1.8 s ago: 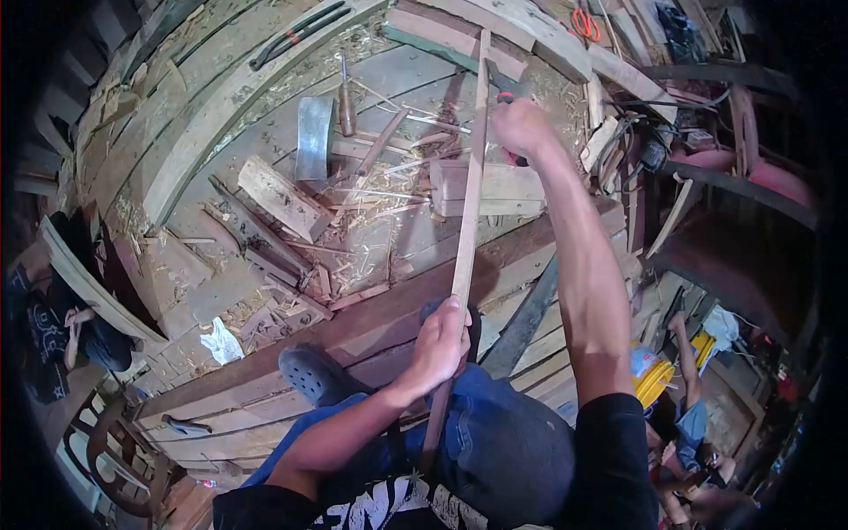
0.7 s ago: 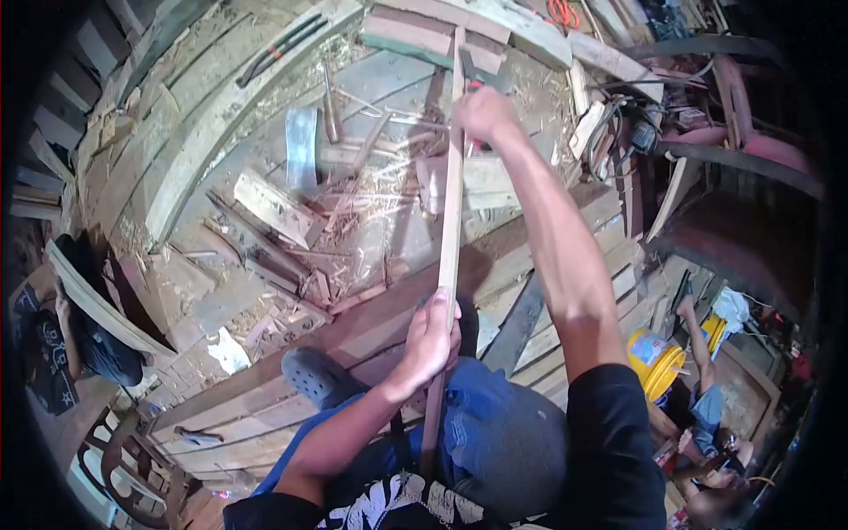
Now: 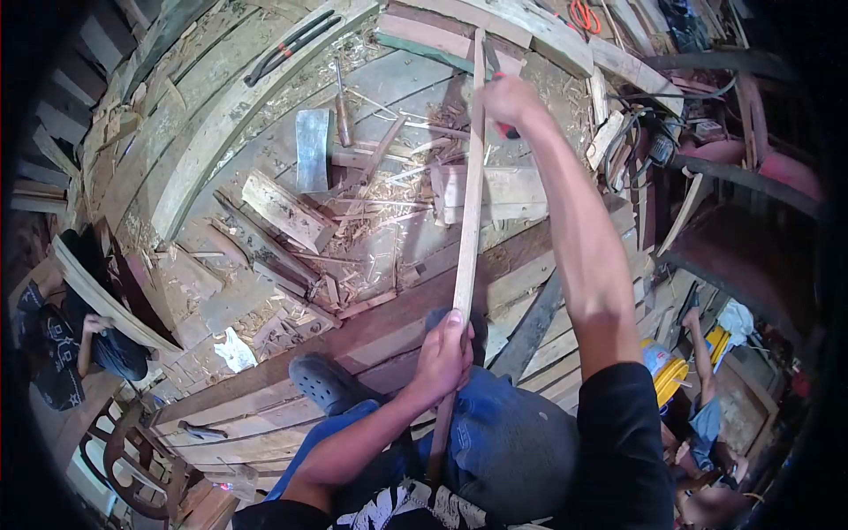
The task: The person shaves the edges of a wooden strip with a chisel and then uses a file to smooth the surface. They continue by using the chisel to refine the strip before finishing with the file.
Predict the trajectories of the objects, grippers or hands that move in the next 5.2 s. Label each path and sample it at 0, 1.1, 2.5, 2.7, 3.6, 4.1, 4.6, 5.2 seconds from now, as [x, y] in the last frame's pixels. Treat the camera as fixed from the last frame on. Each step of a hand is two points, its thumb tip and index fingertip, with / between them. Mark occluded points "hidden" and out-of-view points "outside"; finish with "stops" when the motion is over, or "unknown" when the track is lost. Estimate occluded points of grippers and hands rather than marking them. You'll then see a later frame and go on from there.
long thin wooden strip: [466, 268] [469, 276] [468, 253] [469, 252] [455, 258] [458, 222] hidden hidden
chisel with red and black handle: [498, 77] [497, 79] [504, 61] [500, 60] [501, 63] [575, 47] hidden hidden
left hand: [453, 311]/[472, 335] [458, 312]/[475, 335] [455, 314]/[472, 337] [455, 313]/[472, 337] [439, 309]/[456, 332] [437, 365]/[431, 373] outside/[378, 498] unknown
right hand: [488, 101]/[488, 117] [492, 101]/[490, 112] [493, 75]/[496, 91] [492, 66]/[496, 82] [499, 63]/[503, 79] [532, 55]/[517, 66] unknown

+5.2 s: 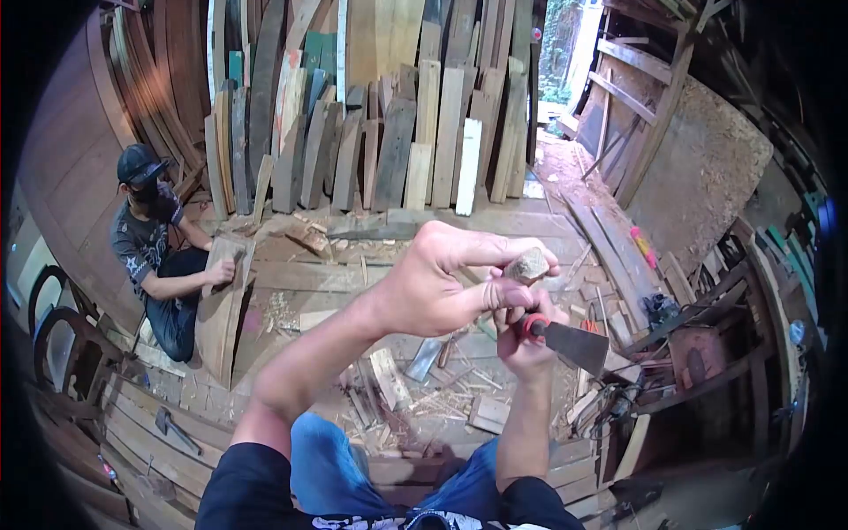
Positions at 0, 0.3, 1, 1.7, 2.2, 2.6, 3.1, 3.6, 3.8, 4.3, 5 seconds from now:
long thin wooden strip: [514, 294] [500, 307] [503, 307] [512, 323] [525, 328] [523, 362] [481, 394] [464, 429] [466, 432] [469, 432] [452, 438]
chisel with red and black handle: [541, 327] [529, 339] [527, 342] [541, 346] [582, 348] [666, 283] [545, 364] [502, 416] [501, 419] [487, 429] [479, 419]
left hand: [526, 300]/[536, 260] [510, 290]/[523, 259] [512, 291]/[525, 266] [531, 294]/[545, 270] [499, 277]/[528, 283] [471, 385]/[465, 410] [480, 399]/[475, 409] [470, 408]/[479, 416] [476, 405]/[485, 414] [483, 398]/[490, 408] [446, 453]/[441, 467]
right hand: [498, 308]/[516, 319] [499, 314]/[513, 327] [502, 315]/[515, 327] [500, 327]/[526, 339] [523, 328]/[544, 341] [640, 268]/[641, 279] [529, 366]/[532, 375] [499, 418]/[494, 424] [491, 419]/[492, 426] [467, 435]/[476, 439] [460, 424]/[469, 429]

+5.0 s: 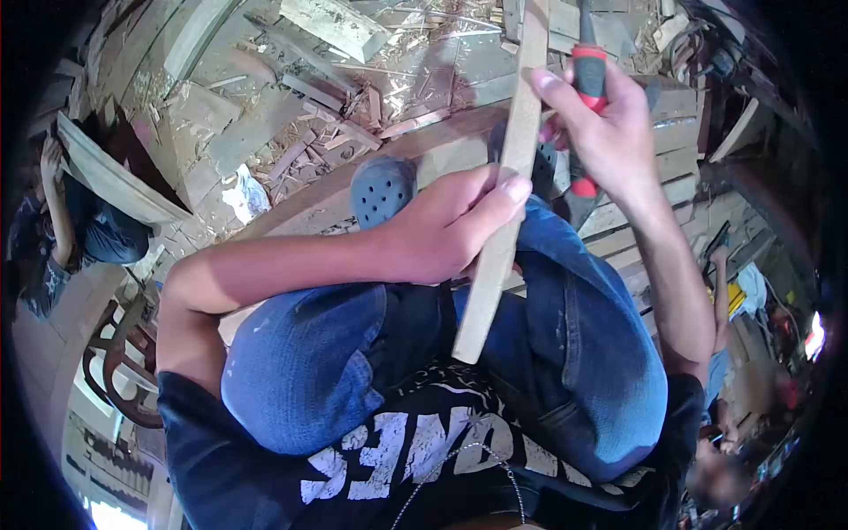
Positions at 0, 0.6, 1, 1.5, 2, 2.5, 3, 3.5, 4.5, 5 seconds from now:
long thin wooden strip: [523, 126] [545, 152] [559, 152] [569, 161] [585, 184] [669, 130] [683, 125] [639, 167] [606, 174] hidden
chisel with red and black handle: [588, 56] [691, 202] [631, 362] [568, 428] [552, 450] [587, 451] [651, 416] [586, 482] [619, 410] hidden
left hand: [522, 186]/[515, 218] [548, 170]/[548, 229] [564, 189]/[559, 218] [577, 192]/[568, 220] [593, 181]/[591, 219] [660, 139]/[648, 216] [667, 73]/[664, 201] [648, 101]/[660, 201] [605, 187]/[598, 277] unknown
right hand: [536, 75]/[559, 84] [670, 209]/[658, 206] [625, 391]/[644, 351] [568, 449]/[578, 410] [544, 473]/[559, 439] [581, 473]/[612, 426] [635, 442]/[664, 389] [584, 503]/[600, 475] [579, 411]/[628, 383] unknown

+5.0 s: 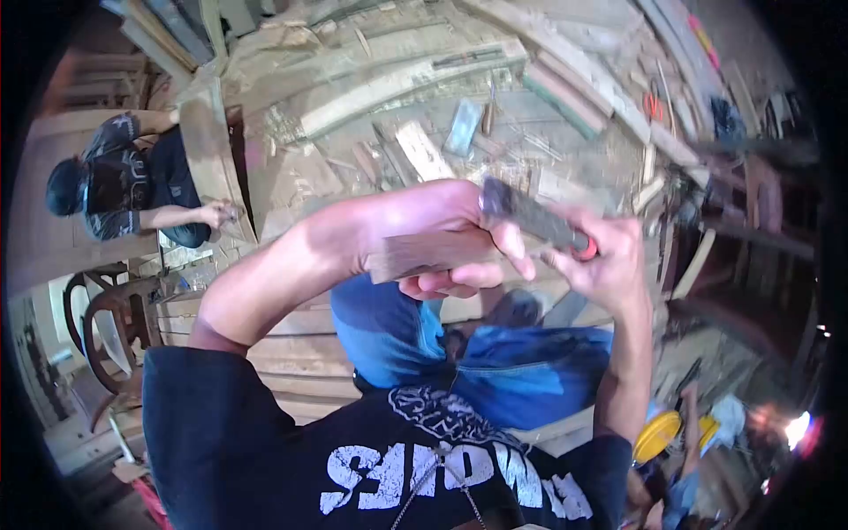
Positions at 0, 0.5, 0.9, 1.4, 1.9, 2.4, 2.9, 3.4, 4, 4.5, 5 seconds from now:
long thin wooden strip: [457, 252] [743, 148] [692, 209] [744, 254] [754, 276] [754, 308] [603, 252] [504, 282] stops
chisel with red and black handle: [570, 238] [796, 197] [727, 287] [752, 325] [739, 351] [768, 359] [706, 238] [552, 266] [558, 262] [565, 255] [567, 241]
left hand: [514, 234]/[531, 275] [730, 179]/[721, 181] [706, 206]/[709, 166] [713, 270]/[754, 228] [717, 297]/[762, 265] [733, 314]/[785, 288] [638, 253]/[620, 267] [547, 249]/[547, 244] [545, 248]/[544, 236] [543, 249]/[542, 238] [541, 252]/[539, 245]
right hand: [550, 247]/[552, 199] [760, 113]/[737, 125] [725, 285]/[751, 257] [735, 325]/[781, 301] [720, 344]/[776, 324] [776, 324]/[790, 298] [705, 215]/[688, 215] [557, 258]/[566, 244] [561, 252]/[567, 244] [569, 246]/[567, 241] [570, 231]/[572, 227]

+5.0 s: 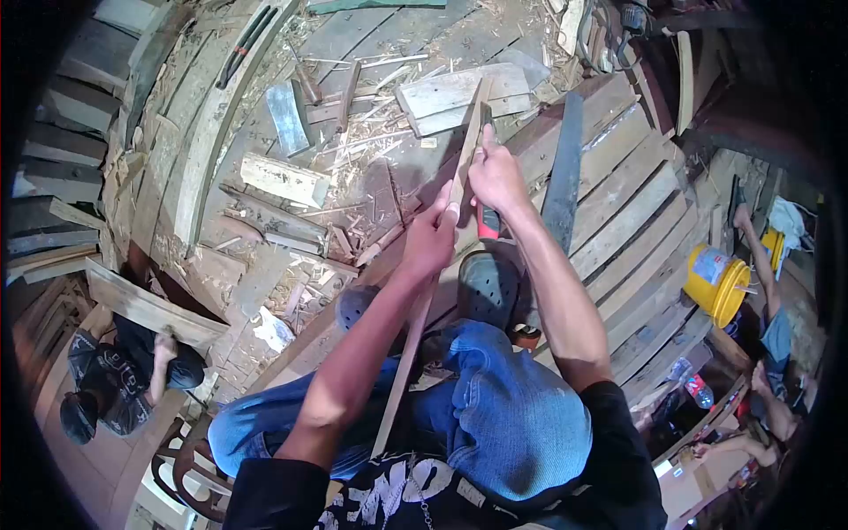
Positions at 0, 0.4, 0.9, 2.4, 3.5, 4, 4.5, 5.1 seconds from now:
long thin wooden strip: [428, 278] [431, 277] [434, 275] [434, 276] [431, 283] [437, 285] [450, 277] [475, 258]
chisel with red and black handle: [488, 166] [480, 154] [492, 166] [522, 135] [481, 188] [480, 128] [542, 132] [561, 99]
left hand: [455, 210]/[453, 195] [457, 213]/[449, 190] [459, 210]/[453, 186] [458, 210]/[452, 192] [454, 201]/[450, 180] [461, 219]/[457, 199] [472, 230]/[466, 203] [487, 256]/[487, 277]
right hand: [480, 152]/[483, 139] [478, 138]/[483, 112] [487, 153]/[490, 139] [518, 119]/[523, 107] [474, 177]/[481, 160] [475, 118]/[483, 100] [521, 117]/[528, 114] [539, 77]/[537, 94]

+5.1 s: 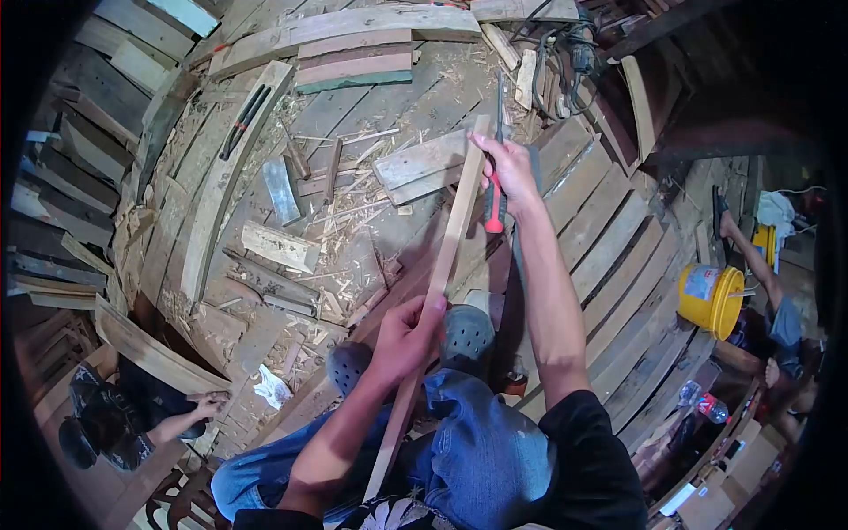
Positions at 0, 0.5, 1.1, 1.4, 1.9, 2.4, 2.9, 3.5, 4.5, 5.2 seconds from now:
long thin wooden strip: [432, 302] [430, 300] [393, 336] [395, 339] [392, 338] [389, 336] [394, 345] stops
chisel with red and black handle: [498, 152] [491, 142] [443, 293] [438, 291] [431, 281] [422, 276] [433, 281] [437, 279] [436, 273] [437, 267]
left hand: [440, 299]/[445, 318] [432, 296]/[443, 319] [404, 268]/[417, 293] [407, 270]/[416, 296] [403, 265]/[412, 291] [398, 262]/[416, 285] [403, 276]/[413, 302] stops
right hand: [476, 137]/[478, 153] [481, 118]/[469, 133] [435, 287]/[441, 258] [428, 288]/[436, 262] [422, 273]/[429, 246] [414, 266]/[425, 241] [423, 273]/[434, 247] [427, 264]/[437, 241] [424, 262]/[433, 235] [425, 258]/[434, 235]

